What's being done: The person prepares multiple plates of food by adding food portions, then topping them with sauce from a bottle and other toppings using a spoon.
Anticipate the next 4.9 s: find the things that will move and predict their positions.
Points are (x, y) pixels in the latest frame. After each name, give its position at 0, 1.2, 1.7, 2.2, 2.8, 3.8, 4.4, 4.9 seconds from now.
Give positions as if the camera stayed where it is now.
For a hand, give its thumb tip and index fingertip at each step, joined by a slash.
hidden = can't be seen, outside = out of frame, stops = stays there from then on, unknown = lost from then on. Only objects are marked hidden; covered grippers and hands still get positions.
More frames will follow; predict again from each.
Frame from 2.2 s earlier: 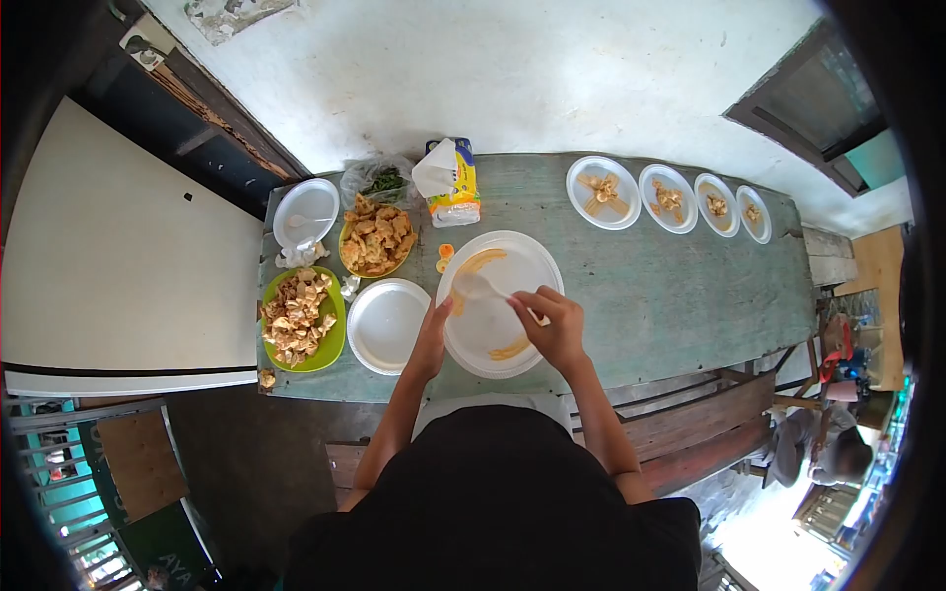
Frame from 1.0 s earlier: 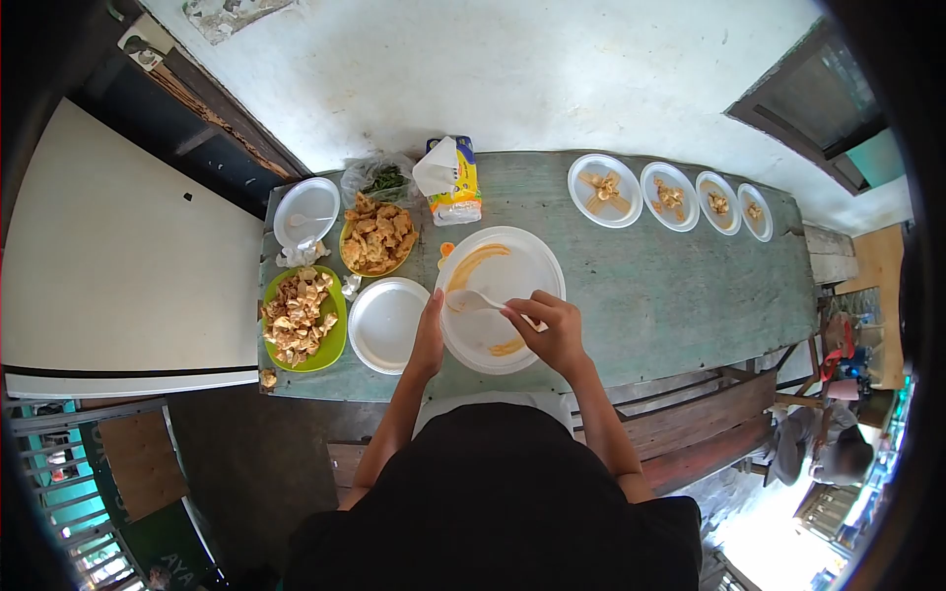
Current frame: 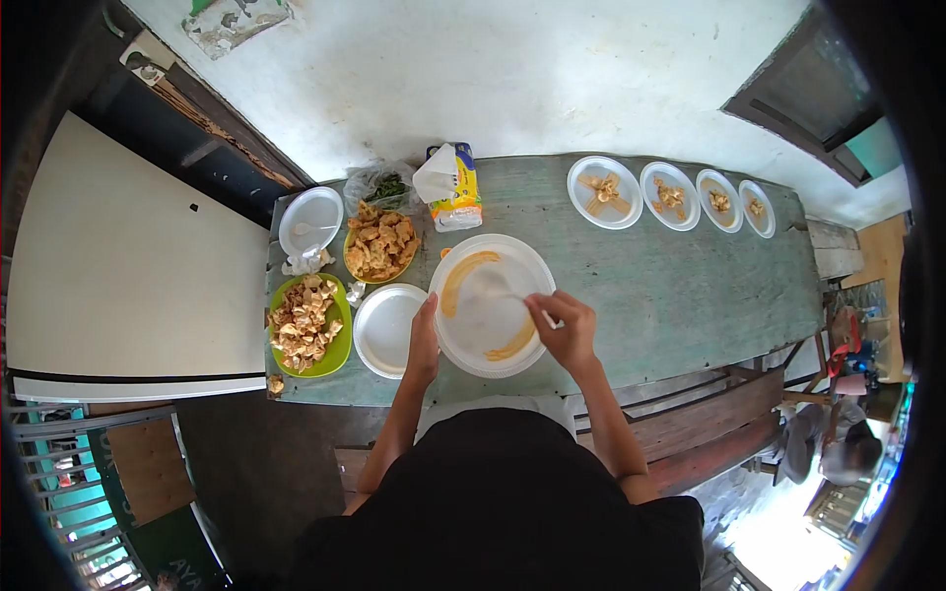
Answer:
white plate with sauce streaks: (492, 306) (463, 270) (505, 292) (483, 305) (508, 313) (499, 305) stops
white plastic spoon: (506, 294) (558, 279) (577, 256) (548, 262) (507, 290) (519, 289) (536, 281) (505, 281)
left hand: (430, 296)/(455, 291) (435, 325)/(437, 297) (460, 361)/(463, 316) (432, 339)/(454, 304) (462, 348)/(474, 319) (463, 342)/(475, 315) (465, 347)/(475, 316) (475, 352)/(482, 318)
right hand: (531, 303)/(535, 301) (574, 298)/(570, 296) (587, 279)/(567, 280) (566, 276)/(561, 274) (535, 301)/(537, 295) (552, 299)/(554, 296) (555, 297)/(553, 300) (525, 298)/(526, 296)

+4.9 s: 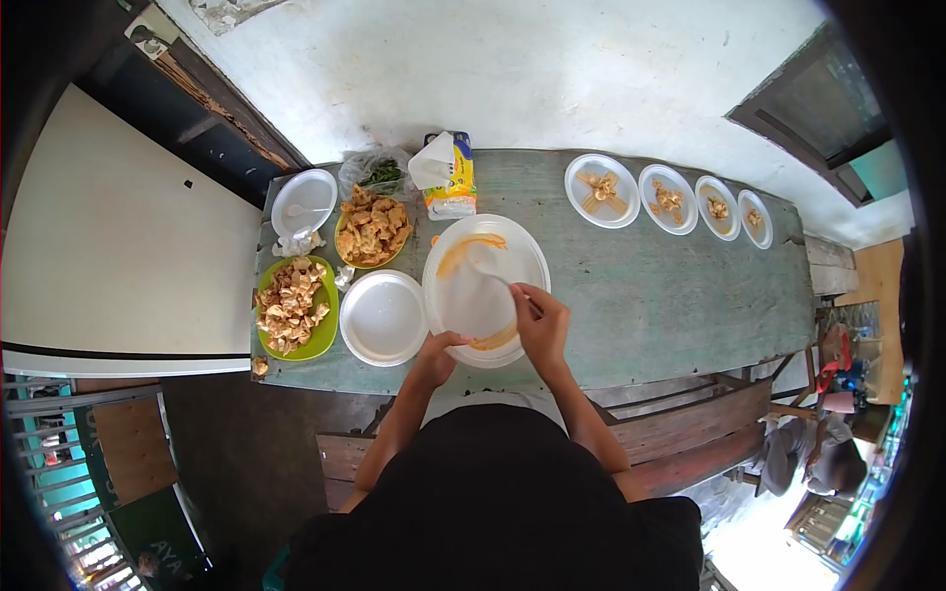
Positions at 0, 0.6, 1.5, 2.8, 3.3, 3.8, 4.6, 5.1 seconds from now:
white plate with sauce streaks: (486, 291) (488, 290) (477, 288) (391, 336) (311, 344) (233, 354) (238, 366) (244, 358)
white plastic spoon: (495, 272) (510, 267) (530, 272) (504, 291) (404, 305) (309, 310) (318, 296) (327, 296)
left hand: (460, 342)/(469, 308) (466, 340)/(468, 303) (452, 332)/(460, 300) (347, 375)/(358, 341) (273, 373)/(287, 348) (206, 385)/(215, 366) (212, 392)/(223, 372) (217, 382)/(229, 364)
right hand: (514, 290)/(515, 288) (526, 284)/(526, 281) (549, 291)/(543, 296) (528, 309)/(516, 317) (434, 309)/(431, 305) (317, 303)/(319, 303) (333, 282)/(329, 289) (344, 286)/(339, 292)

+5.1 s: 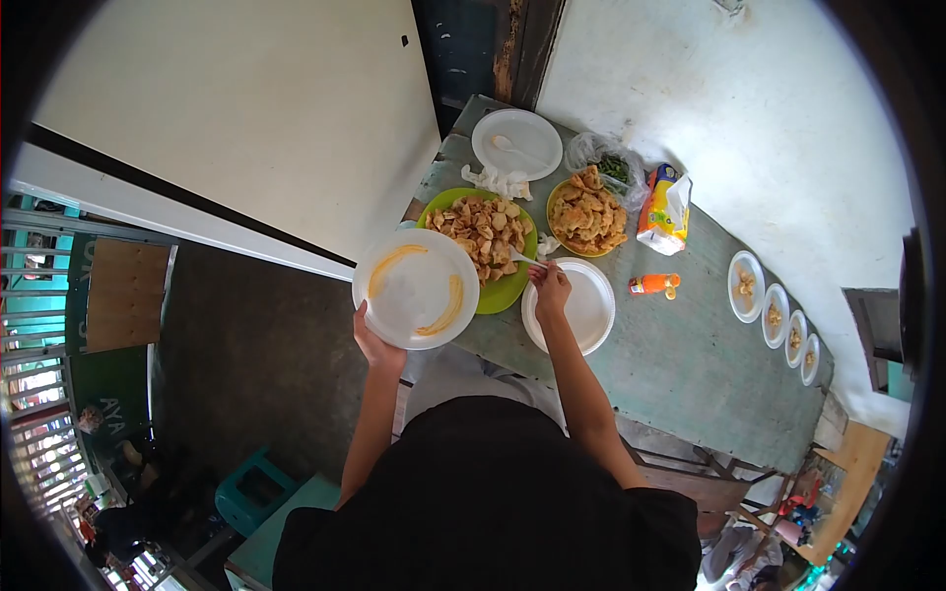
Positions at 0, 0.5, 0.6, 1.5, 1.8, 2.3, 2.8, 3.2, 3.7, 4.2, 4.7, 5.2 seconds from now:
white plate with sauce streaks: (415, 288) (437, 288) (449, 287) (472, 286) (431, 292) (428, 298) (442, 288) (473, 290) (474, 287) (471, 285) (421, 288) (425, 291)
white plastic spoon: (525, 259) (527, 271) (514, 276) (554, 258) (557, 257) (523, 264) (540, 260) (510, 271) (506, 274) (507, 277) (549, 251) (530, 262)
left hand: (362, 303)/(381, 283) (383, 296)/(401, 279) (394, 293)/(413, 276) (412, 289)/(432, 272) (373, 303)/(393, 284) (371, 311)/(391, 291) (385, 296)/(406, 277) (416, 288)/(438, 273) (418, 287)/(440, 272) (413, 286)/(433, 270) (364, 303)/(384, 284) (367, 304)/(387, 285)
right hand: (553, 260)/(540, 261) (567, 266)/(551, 271) (556, 268)/(540, 275) (588, 265)/(574, 262) (578, 257)/(572, 257) (553, 257)/(540, 262) (582, 257)/(565, 262) (549, 266)/(533, 272) (541, 270)/(526, 272) (537, 275)/(529, 275) (568, 251)/(563, 251) (558, 260)/(545, 264)

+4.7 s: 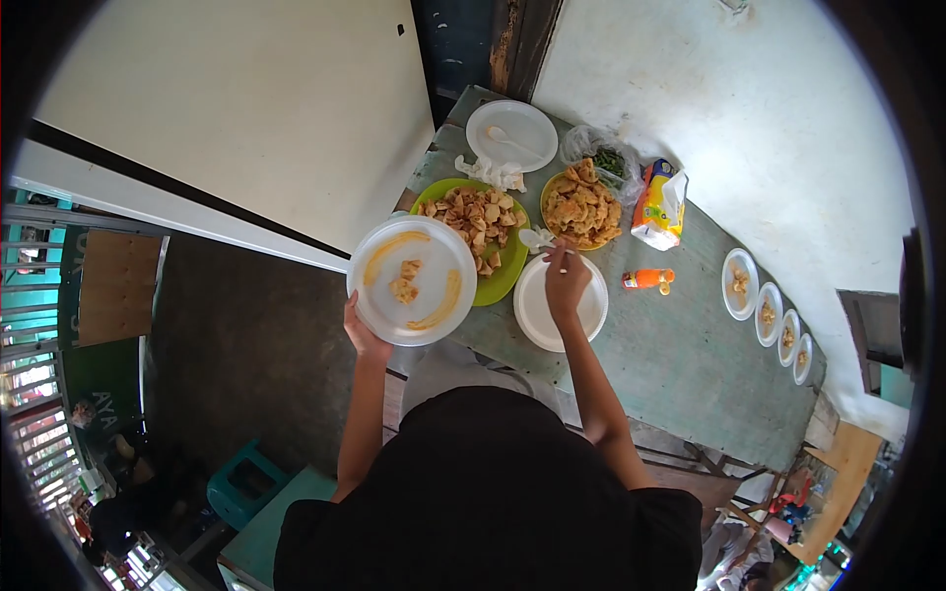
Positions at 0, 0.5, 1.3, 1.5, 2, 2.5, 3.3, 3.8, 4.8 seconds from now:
white plate with sauce streaks: (412, 279) (416, 282) (445, 256) (426, 254) hidden hidden (418, 268) (413, 271) (460, 267)
white plastic spoon: (542, 244) (523, 254) (562, 242) (555, 249) (506, 267) (531, 263) (531, 244) (517, 260) (500, 263)
left hand: (354, 294)/(375, 274) (358, 295)/(378, 276) (387, 264)/(407, 246) (368, 268)/(387, 250) unknown
right hand: (562, 244)/(557, 243) (551, 253)/(538, 256) (601, 247)/(585, 248) (587, 251)/(574, 254) (533, 260)/(522, 266) (561, 259)/(548, 263) (545, 238)/(541, 245) (549, 259)/(536, 263) (528, 261)/(517, 266)

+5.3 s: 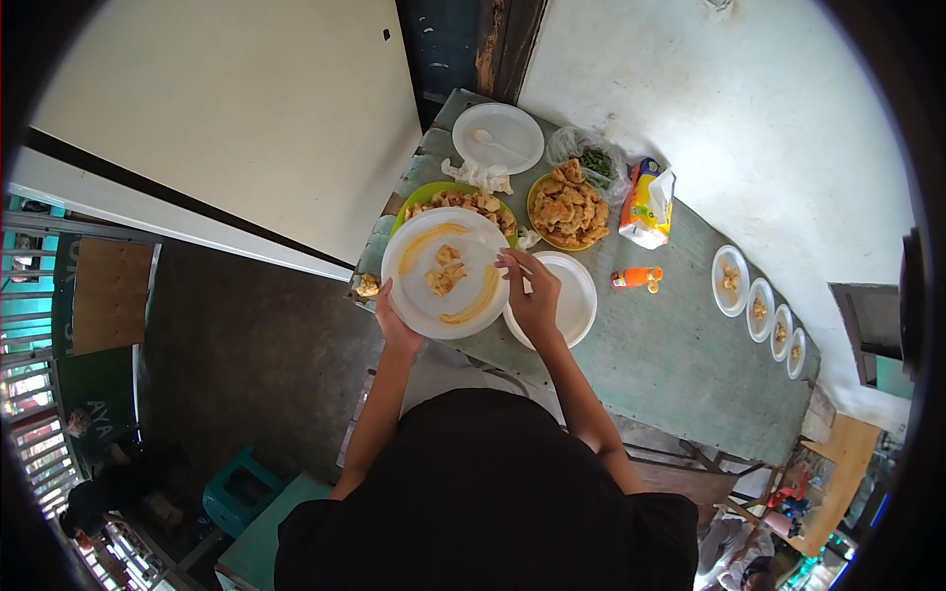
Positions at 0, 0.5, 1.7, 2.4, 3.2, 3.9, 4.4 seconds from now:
white plate with sauce streaks: (446, 272) (444, 273) hidden (418, 268) (440, 278) (438, 280) hidden
white plastic spoon: (488, 262) (491, 271) (504, 257) (524, 251) (488, 262) (514, 239) (518, 252)
right hand: (514, 257)/(508, 250) (508, 263)/(499, 256) (526, 256)/(515, 258) (561, 253)/(545, 256) (512, 255)/(504, 258) (541, 246)/(534, 243) (528, 249)/(530, 251)

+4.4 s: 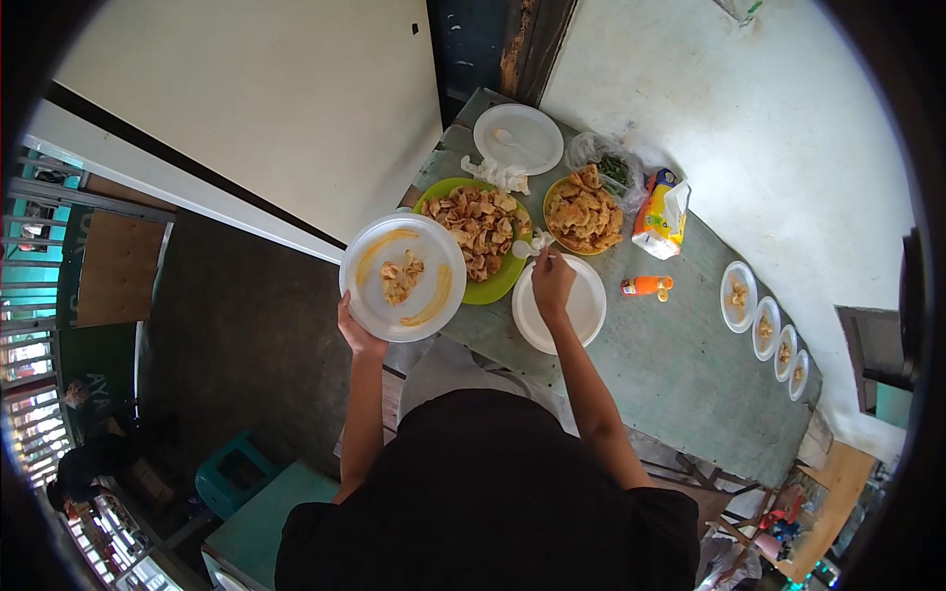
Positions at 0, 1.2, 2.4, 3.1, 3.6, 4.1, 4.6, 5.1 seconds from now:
white plate with sauce streaks: hidden (420, 272) (456, 274) (407, 275) (399, 273) (404, 276) (412, 276) (439, 282)
white plastic spoon: (532, 251) (531, 257) (492, 255) (537, 241) (523, 247) (518, 253) (518, 256) (512, 248)
right hand: (543, 249)/(543, 251) (563, 265)/(550, 265) (511, 246)/(509, 250) (553, 242)/(550, 242) (538, 245)/(533, 250) (548, 256)/(535, 258) (547, 257)/(535, 259) (553, 240)/(539, 245)

